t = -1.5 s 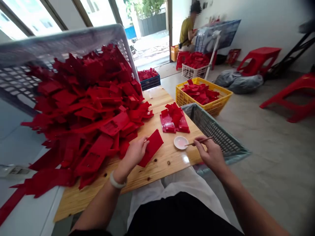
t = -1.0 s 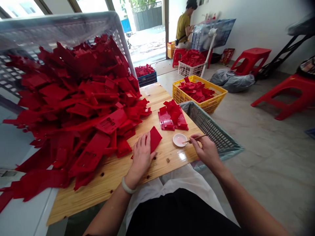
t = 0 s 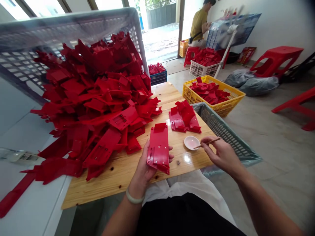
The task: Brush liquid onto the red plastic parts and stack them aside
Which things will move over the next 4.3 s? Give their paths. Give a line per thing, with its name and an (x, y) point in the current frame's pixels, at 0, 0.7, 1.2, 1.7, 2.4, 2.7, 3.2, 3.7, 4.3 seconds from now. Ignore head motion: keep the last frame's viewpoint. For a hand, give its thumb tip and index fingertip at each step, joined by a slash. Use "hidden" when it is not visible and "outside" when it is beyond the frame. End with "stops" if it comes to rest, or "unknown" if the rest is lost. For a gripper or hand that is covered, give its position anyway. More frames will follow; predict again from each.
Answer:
wooden-handled brush: (207, 143) (203, 150) (204, 150) (215, 157) (208, 158) (231, 146) (233, 150) (224, 152) (227, 149)
red plastic part: (159, 148) (161, 155) (161, 154) (162, 153) (163, 151) (167, 129) (178, 118) (174, 122) (174, 122)
red plastic part: hidden hidden hidden hidden hidden hidden hidden (150, 107) (137, 100)
left hand: (149, 140)/(167, 144) (147, 146)/(171, 154) (147, 146)/(173, 155) (157, 150)/(167, 148) (157, 147)/(166, 145) (164, 118)/(169, 124) (179, 110)/(177, 108) (153, 110)/(153, 103) (134, 110)/(136, 105)
right hand: (202, 143)/(202, 144) (197, 149)/(190, 147) (197, 151)/(192, 148) (200, 156)/(194, 152) (192, 157)/(185, 152) (216, 144)/(212, 141) (223, 149)/(218, 145) (217, 152)/(213, 147) (216, 147)/(213, 145)

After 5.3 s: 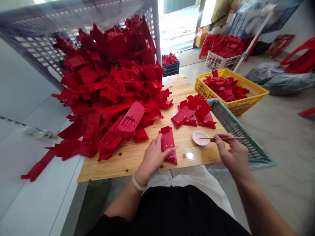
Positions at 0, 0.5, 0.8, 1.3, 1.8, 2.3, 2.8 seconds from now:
wooden-handled brush: (220, 138) (217, 139) (219, 140) (226, 135) (218, 151) (211, 150) (216, 142)
red plastic part: (168, 144) (162, 144) (160, 144) (164, 140) (170, 145) (171, 145) (169, 143)
left hand: (172, 148)/(162, 135) (169, 149)/(162, 136) (164, 147)/(161, 142) (168, 149)/(164, 138) (174, 157)/(172, 144) (174, 157)/(174, 144) (169, 154)/(169, 141)
right hand: (215, 137)/(215, 137) (214, 137)/(213, 139) (216, 140)/(213, 140) (218, 134)/(218, 136) (203, 149)/(197, 147) (196, 150)/(191, 148) (208, 140)/(204, 138)

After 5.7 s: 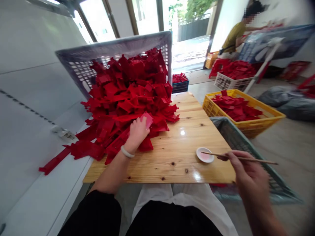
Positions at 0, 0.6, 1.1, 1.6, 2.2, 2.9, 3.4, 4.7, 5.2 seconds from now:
wooden-handled brush: hidden (222, 155) (237, 156) (218, 166) (211, 164) (209, 157) (209, 156) (242, 157) (238, 158)
red plastic part: (144, 123) (154, 134) (167, 148) (169, 149) (169, 148) (167, 151) (168, 152) (205, 133) (205, 133)
left hand: (148, 130)/(146, 120) (146, 125)/(158, 127) (162, 139)/(177, 147) (167, 146)/(172, 141) (168, 148)/(171, 140) (155, 141)/(178, 150) (156, 141)/(180, 153) (188, 129)/(190, 128) (140, 132)/(141, 131)

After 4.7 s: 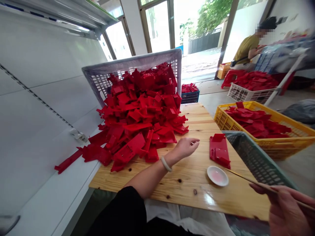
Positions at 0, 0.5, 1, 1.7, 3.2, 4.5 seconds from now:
wooden-handled brush: (266, 187) (261, 188) (257, 188) (240, 181) (235, 192) (229, 203)
red plastic part: (148, 141) (147, 136) (143, 137) (175, 162) (179, 174) (179, 175)
left hand: (198, 143)/(201, 143) (147, 142)/(149, 140) (143, 133)/(139, 137) (174, 165)/(175, 159) (170, 158)/(194, 173) (170, 155)/(190, 168)

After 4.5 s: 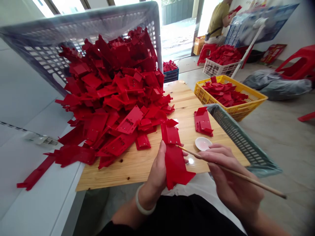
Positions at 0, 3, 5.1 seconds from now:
red plastic part: (174, 155) (191, 121) (191, 121)
red plastic part: (130, 121) (130, 121) (140, 96)
left hand: (162, 138)/(182, 145) (154, 122)/(151, 116) (129, 96)/(129, 92)

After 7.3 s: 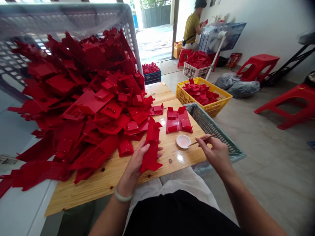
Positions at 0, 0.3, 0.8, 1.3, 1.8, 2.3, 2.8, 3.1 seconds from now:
wooden-handled brush: (199, 141) (214, 142) (191, 148) (190, 152) (190, 164) (184, 166) (185, 169) (188, 168)
red plastic part: (152, 145) (154, 149) (158, 156) (158, 156) (159, 157) (159, 155) stops
left hand: (151, 143)/(155, 137) (143, 142)/(162, 142) (144, 147)/(166, 151) (144, 146)/(166, 150) (145, 147)/(150, 141) (147, 146)/(147, 139) (147, 145)/(150, 139) (147, 145)/(152, 141)
right hand: (198, 138)/(200, 142) (205, 140)/(203, 138) (181, 146)/(180, 146) (179, 150)/(177, 150) (175, 158)/(170, 156) (171, 160)/(166, 159) (173, 162)/(165, 161) (173, 161)/(167, 159)

